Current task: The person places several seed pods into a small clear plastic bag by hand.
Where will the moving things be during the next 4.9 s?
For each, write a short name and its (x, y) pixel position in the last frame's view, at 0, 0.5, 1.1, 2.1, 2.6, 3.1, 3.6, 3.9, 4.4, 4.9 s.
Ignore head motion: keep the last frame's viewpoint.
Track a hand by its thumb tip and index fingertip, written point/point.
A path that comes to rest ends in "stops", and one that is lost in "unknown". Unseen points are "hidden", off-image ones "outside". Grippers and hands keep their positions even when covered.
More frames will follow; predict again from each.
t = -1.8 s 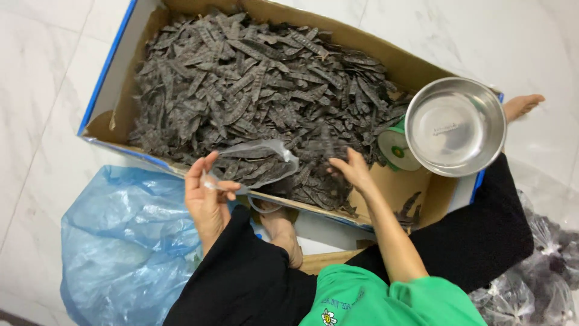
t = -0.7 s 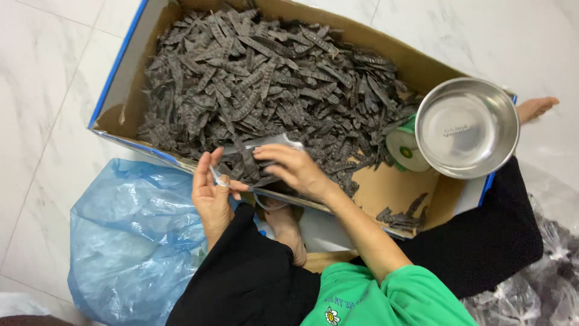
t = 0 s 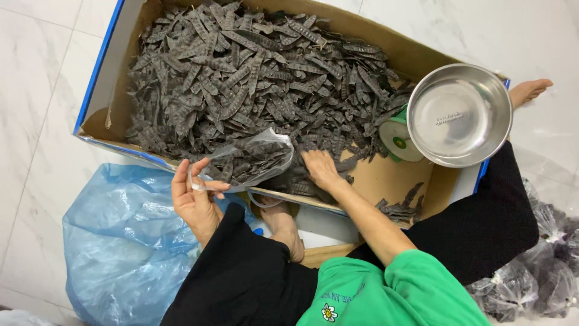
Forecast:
small clear plastic bag: (249, 161) (252, 162) (242, 163) (245, 166) (235, 169) (242, 164) (244, 165) (246, 164) (244, 164) (240, 162)
handful of dark seed pods: (310, 148) (328, 148) (242, 166) hidden hidden hidden hidden hidden hidden hidden
right hand: (310, 171)/(305, 155) (329, 157)/(326, 149) (248, 171)/(244, 159) (280, 156)/(276, 151) (281, 163)/(269, 159) (310, 142)/(306, 133) (331, 158)/(338, 152) (323, 188)/(341, 177) (320, 193)/(324, 178) (341, 167)/(343, 161)

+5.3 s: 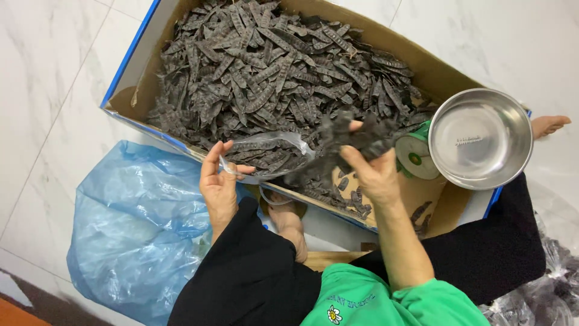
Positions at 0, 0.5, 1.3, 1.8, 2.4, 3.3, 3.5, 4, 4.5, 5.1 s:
small clear plastic bag: (267, 156) (263, 156) (265, 156) (255, 159) (279, 159) (353, 182) (357, 186) (353, 189) (342, 176) (350, 177)
handful of dark seed pods: (353, 140) (241, 162) (232, 157) hidden hidden hidden hidden hidden hidden hidden
handful of dark seed pods: hidden hidden hidden hidden hidden hidden hidden hidden (343, 131) (360, 132)
left hand: (233, 164)/(220, 143) (228, 166)/(214, 145) (228, 167)/(214, 144) (222, 166)/(209, 145) (236, 165)/(229, 142) (324, 162)/(334, 161) (329, 188)/(341, 180) (327, 190)/(339, 174) (321, 172)/(324, 149) (322, 170)/(327, 148)
right hand: (344, 151)/(348, 131) (261, 165)/(242, 149) (236, 167)/(229, 143) (281, 183)/(287, 166) (329, 175)/(328, 169) (397, 189)/(397, 189) (393, 183)/(400, 181) (343, 166)/(350, 159) (325, 144)/(349, 138) (358, 136)/(365, 129)

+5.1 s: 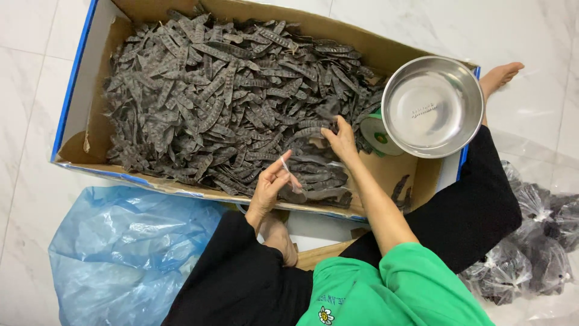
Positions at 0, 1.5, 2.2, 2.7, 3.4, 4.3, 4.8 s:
handful of dark seed pods: (324, 125) (295, 174) hidden hidden hidden hidden hidden
handful of dark seed pods: hidden hidden (337, 87) (337, 96) (314, 164) (313, 168) hidden
left hand: (289, 175)/(290, 150) (277, 168)/(287, 155) (276, 169)/(286, 155) (276, 167)/(286, 153) (277, 168)/(286, 154) (273, 163)/(285, 151) (274, 164)/(288, 154)
right hand: (322, 129)/(328, 120) (295, 182)/(293, 167) (323, 110)/(353, 67) (342, 105)/(343, 92) (327, 159)/(321, 151) (320, 167)/(324, 163) (327, 153)/(323, 155)

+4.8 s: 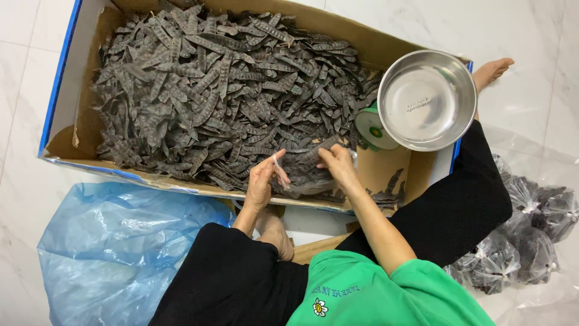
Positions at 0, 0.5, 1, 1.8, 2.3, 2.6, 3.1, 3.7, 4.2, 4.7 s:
small clear plastic bag: (310, 170) (312, 169) (308, 164) (441, 102) (431, 96) (433, 96) (437, 95) (440, 93) stops
left hand: (270, 162)/(284, 151) (268, 162)/(284, 157) (293, 181)/(301, 171) (311, 206)/(309, 200) (311, 199)/(309, 197) (312, 199)/(309, 197) (313, 198)/(310, 196) (312, 198)/(309, 196) (311, 196)/(309, 195) (308, 194)/(306, 193)
right hand: (321, 150)/(318, 153) (336, 166)/(353, 147) (295, 177)/(297, 171) (528, 72)/(527, 73) (479, 82)/(484, 73) (477, 87)/(486, 73) (478, 88)/(488, 76) (494, 97)/(514, 86) (492, 138)/(535, 125) (450, 121)/(466, 86)

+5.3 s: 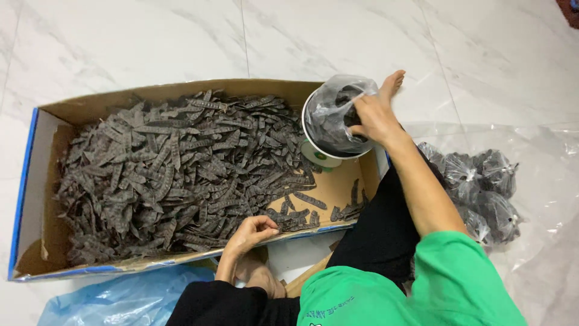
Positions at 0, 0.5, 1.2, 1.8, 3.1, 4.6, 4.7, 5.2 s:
small bunch of dark seed pods: (353, 116) (360, 111) (400, 90) (412, 77) hidden hidden hidden hidden
single dark seed pod: hidden hidden hidden hidden hidden hidden (354, 120) (369, 83)
right hand: (350, 132)/(354, 99) (367, 111)/(363, 95) (433, 90)/(422, 83) (443, 67)/(446, 71) (368, 114)/(369, 98) (355, 134)/(362, 114) (356, 135)/(363, 117) (374, 96)/(390, 72)

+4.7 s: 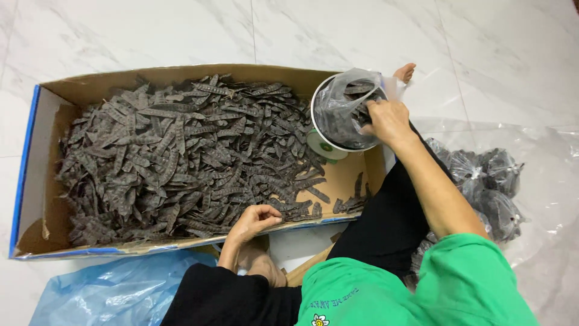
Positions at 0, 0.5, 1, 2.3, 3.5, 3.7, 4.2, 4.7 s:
single dark seed pod: (364, 113) (381, 75) (363, 69) (359, 68) hidden hidden hidden hidden
left hand: (279, 221)/(280, 219) (279, 220)/(280, 218) (279, 219)/(280, 217) (278, 219)/(279, 217) (265, 160)/(264, 157) (305, 133)/(301, 129) (336, 109)/(333, 92) (330, 76)/(318, 80)
right hand: (364, 129)/(373, 110) (385, 88)/(403, 64) (386, 90)/(384, 82) (364, 72)/(364, 69) (395, 118)/(404, 106) (372, 124)/(383, 112) (363, 112)/(364, 106) (378, 92)/(377, 91)

